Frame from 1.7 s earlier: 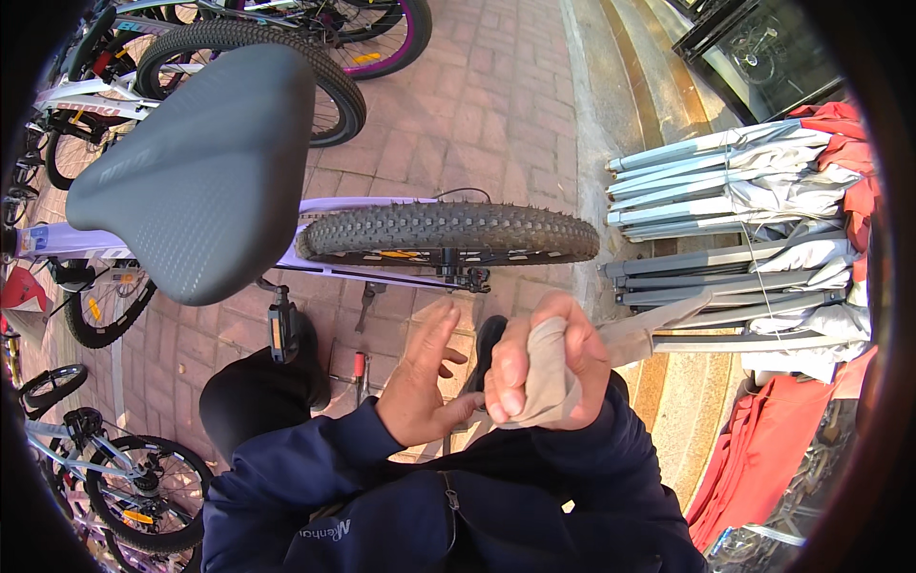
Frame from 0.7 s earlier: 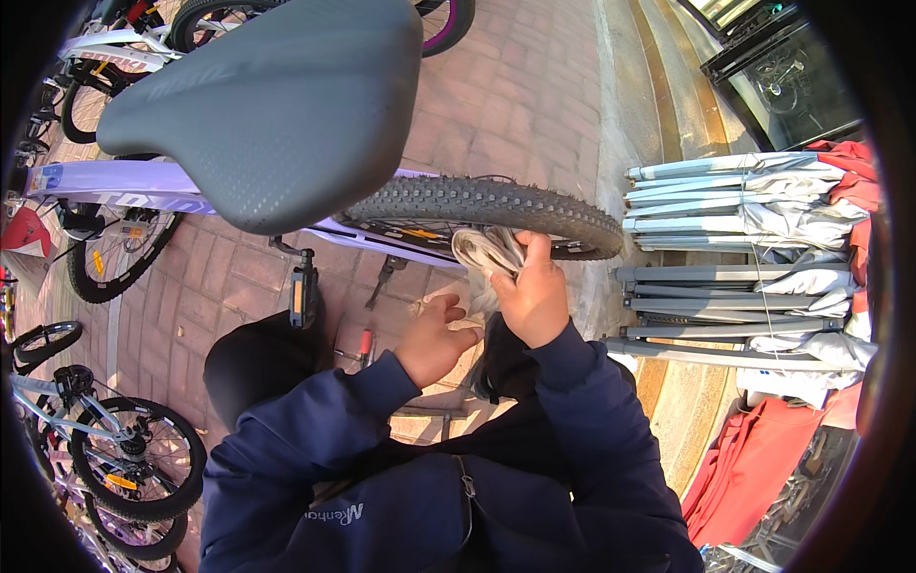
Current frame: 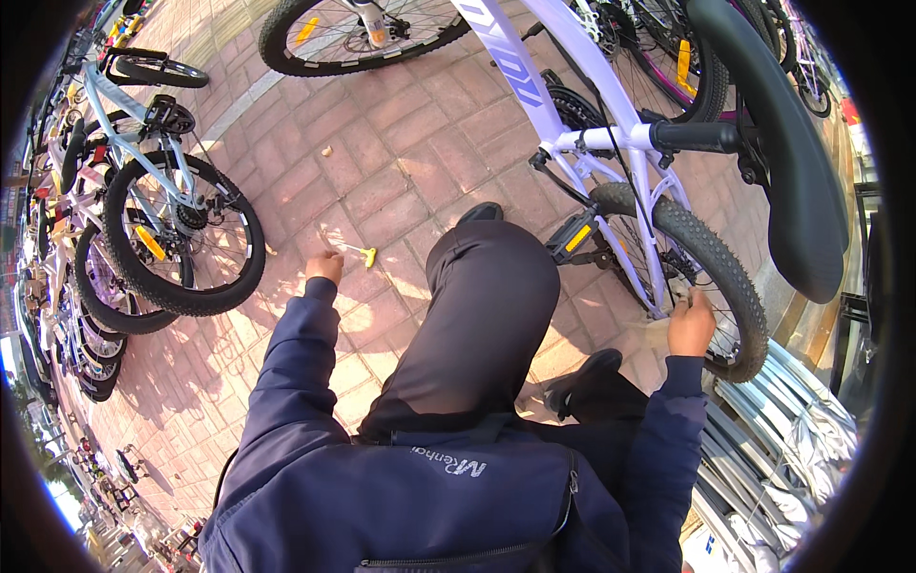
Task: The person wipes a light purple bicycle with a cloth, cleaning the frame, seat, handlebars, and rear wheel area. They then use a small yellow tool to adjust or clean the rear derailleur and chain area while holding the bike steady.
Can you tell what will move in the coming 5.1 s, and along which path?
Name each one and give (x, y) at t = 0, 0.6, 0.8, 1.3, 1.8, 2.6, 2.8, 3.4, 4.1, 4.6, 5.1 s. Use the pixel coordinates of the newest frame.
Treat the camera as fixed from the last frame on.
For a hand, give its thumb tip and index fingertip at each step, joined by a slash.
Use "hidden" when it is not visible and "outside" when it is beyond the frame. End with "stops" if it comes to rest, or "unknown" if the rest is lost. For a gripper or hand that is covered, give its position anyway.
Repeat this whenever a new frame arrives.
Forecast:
beige cloth: (664, 324) (670, 310) (678, 307) (678, 307) (678, 307) (678, 307) (678, 307) (678, 307) (673, 303) (674, 291) (675, 291)
yellow T-handle wrench: (364, 255) (354, 258) (354, 251) (534, 269) (694, 326) (684, 304) (680, 307) (702, 332) (709, 346) (684, 316) (678, 309)
left hand: (338, 254)/(338, 254) (374, 268)/(368, 262) (373, 254)/(367, 249) (507, 288)/(518, 285) (656, 297)/(649, 284) (625, 331)/(620, 314) (627, 319)/(624, 305) (643, 298)/(633, 280) (649, 361)/(662, 329) (656, 336)/(653, 324) (680, 165)/(671, 172)
right hand: (686, 301)/(693, 287) (682, 323)/(697, 311) (690, 326)/(706, 315) (598, 356)/(635, 321) (694, 330)/(709, 327) (682, 308)/(694, 305) (679, 314)/(691, 312) (704, 335)/(711, 335) (715, 345)/(720, 349) (687, 320)/(696, 323) (679, 314)/(686, 314)

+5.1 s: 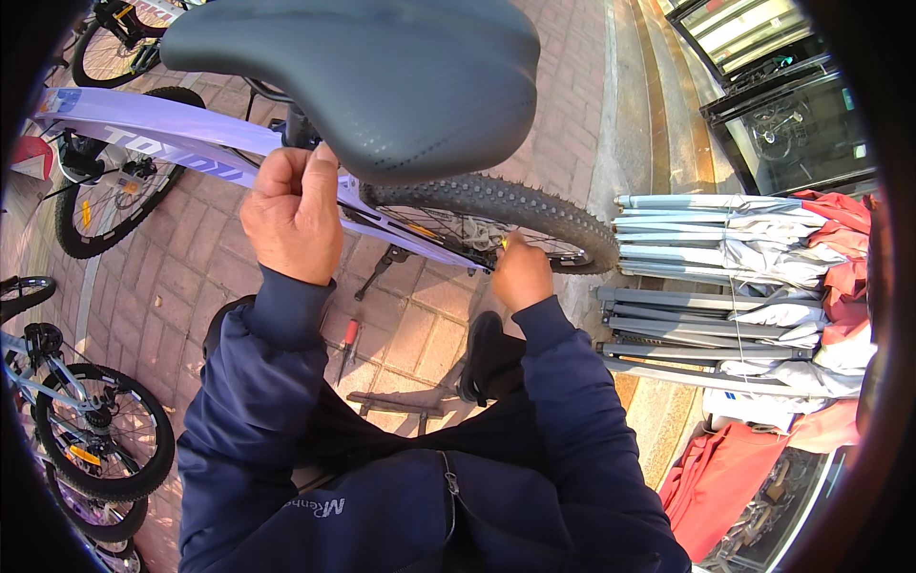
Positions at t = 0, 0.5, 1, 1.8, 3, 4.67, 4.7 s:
light purple bicycle: (293, 165) (319, 182) (299, 188) (295, 198) (301, 196) (313, 193) (312, 192)
yellow T-handle wrench: (505, 245) (504, 246) (495, 260) (543, 278) (541, 274) (553, 274) (556, 274)
left hand: (323, 152)/(329, 162) (285, 110)/(294, 82) (288, 144)/(279, 127) (287, 153)/(282, 134) (296, 139)/(298, 137) (284, 144)/(275, 124) (284, 144)/(276, 123)
right hand: (502, 252)/(511, 247) (499, 253)/(509, 251) (493, 266)/(501, 263) (529, 277)/(538, 275) (532, 274)/(534, 271) (546, 272)/(548, 274) (546, 274)/(549, 276)

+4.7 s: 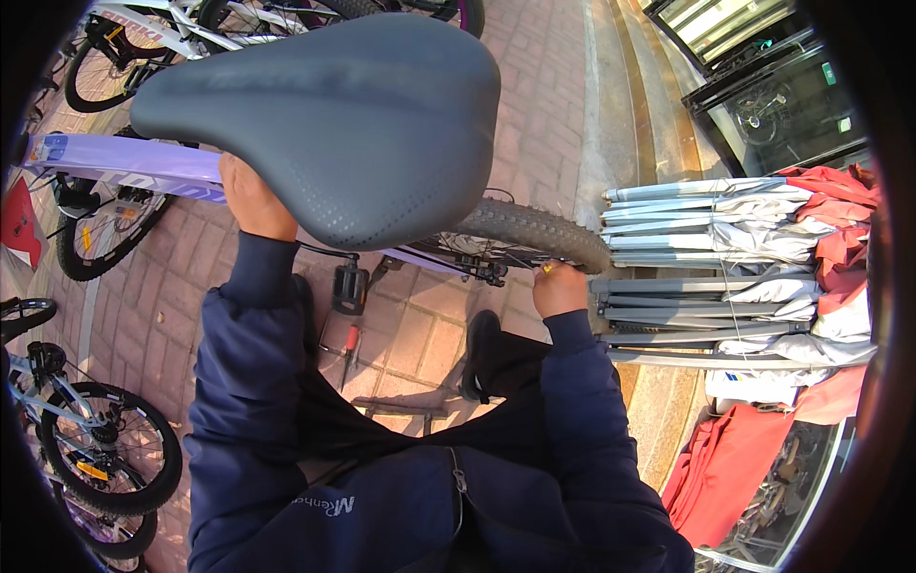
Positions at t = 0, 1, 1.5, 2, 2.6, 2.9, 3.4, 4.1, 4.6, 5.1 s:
yellow T-handle wrench: (547, 268) (516, 254) (556, 262) (521, 268) (530, 252) (517, 250) (531, 258) (539, 258) (549, 278) (545, 264)
right hand: (537, 268)/(540, 270) (499, 255)/(502, 258) (547, 259)/(550, 263) (510, 269)/(512, 269) (510, 256)/(513, 259) (501, 254)/(504, 256) (513, 256)/(515, 260) (527, 258)/(530, 257) (537, 275)/(541, 274) (528, 266)/(525, 268)

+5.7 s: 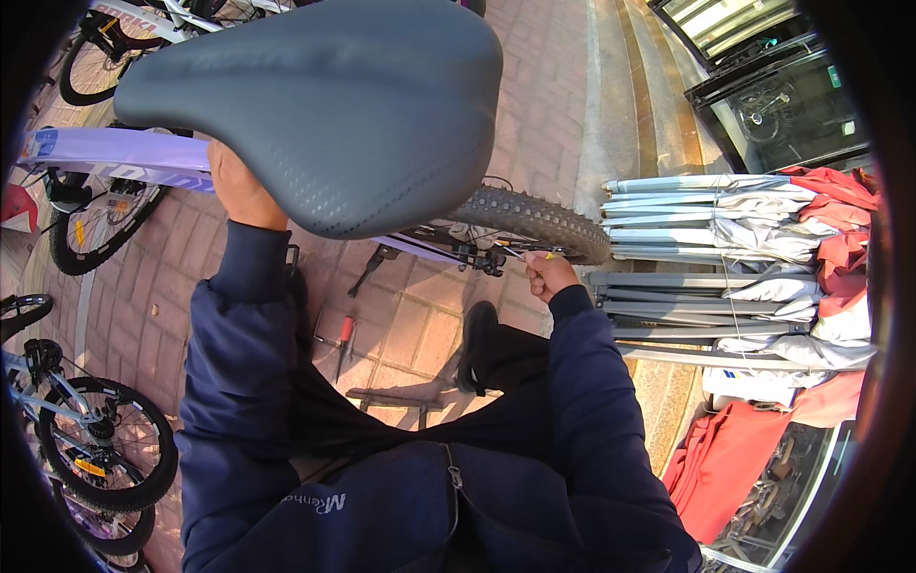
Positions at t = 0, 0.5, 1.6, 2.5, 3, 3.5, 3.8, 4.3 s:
yellow T-handle wrench: (544, 256) (557, 262) (518, 253) (531, 254) (524, 255) (543, 258) (545, 253) (528, 246)
left hand: (275, 138)/(264, 122) (280, 124)/(278, 115) (271, 115)/(276, 117) (278, 122)/(274, 117) (278, 133)/(273, 125) (280, 135)/(271, 122) (281, 133)/(272, 120) (278, 115)/(281, 110)
right hand: (527, 256)/(524, 257) (533, 265)/(530, 260) (504, 252)/(505, 249) (522, 254)/(526, 255) (512, 254)/(515, 256) (528, 257)/(525, 259) (525, 253)/(524, 256) (510, 247)/(509, 250)

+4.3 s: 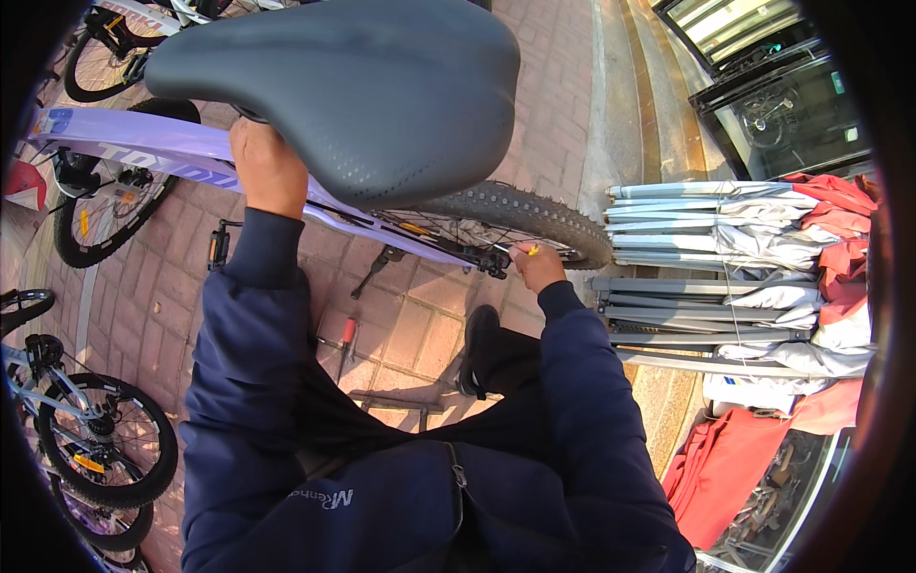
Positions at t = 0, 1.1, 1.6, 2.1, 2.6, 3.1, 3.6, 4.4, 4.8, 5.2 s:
light purple bicycle: (313, 186) (297, 174) stops
beige cloth: hidden hidden hidden (452, 225) (453, 230) (503, 258) (444, 312) (449, 247) (533, 244) (542, 243)
yellow T-handle wrench: (531, 251) (502, 241) (508, 232) (526, 239) (534, 244) (572, 273) (472, 295) (437, 281) (269, 210) (269, 189)
left hand: (285, 117)/(288, 112) (439, 235)/(442, 227) (442, 230)/(443, 224) (432, 223)/(445, 213) (432, 233)/(431, 224) (487, 264)/(484, 262) (435, 268)/(443, 287) (405, 254)/(418, 255) (225, 137)/(248, 130) (263, 98)/(288, 115)
right hand: (514, 252)/(512, 254) (487, 240)/(492, 250) (492, 228)/(488, 235) (509, 230)/(504, 226) (519, 236)/(516, 227) (556, 263)/(549, 270) (454, 290)/(456, 289) (463, 255)/(457, 243) (568, 252)/(567, 242) (570, 249)/(572, 236)

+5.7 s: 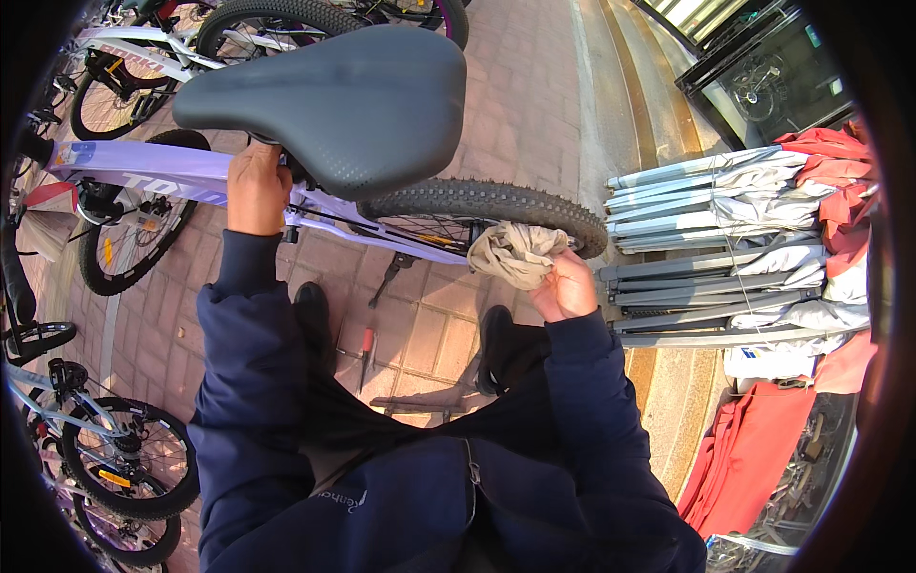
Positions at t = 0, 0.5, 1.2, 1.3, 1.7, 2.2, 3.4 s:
light purple bicycle: (301, 201) (279, 262) (263, 302) (266, 303) (269, 303) (276, 296) (277, 296)
beige cloth: (512, 254) (567, 266) (583, 286) (583, 290) (577, 288) (581, 285) (570, 298)
yellow T-handle wrench: hidden hidden (248, 387) (261, 399) (353, 387) (294, 362) (339, 363)
left hand: (276, 172)/(289, 139) (212, 330)/(200, 309) (198, 389)/(209, 369) (210, 409)/(225, 389) (419, 399)/(419, 372) (360, 351)/(364, 310) (412, 372)/(422, 331)
right hand: (548, 254)/(539, 227) (584, 263)/(563, 237) (587, 285)/(575, 278) (588, 287)/(578, 280) (585, 285)/(578, 277) (587, 291)/(577, 277) (576, 297)/(574, 285)

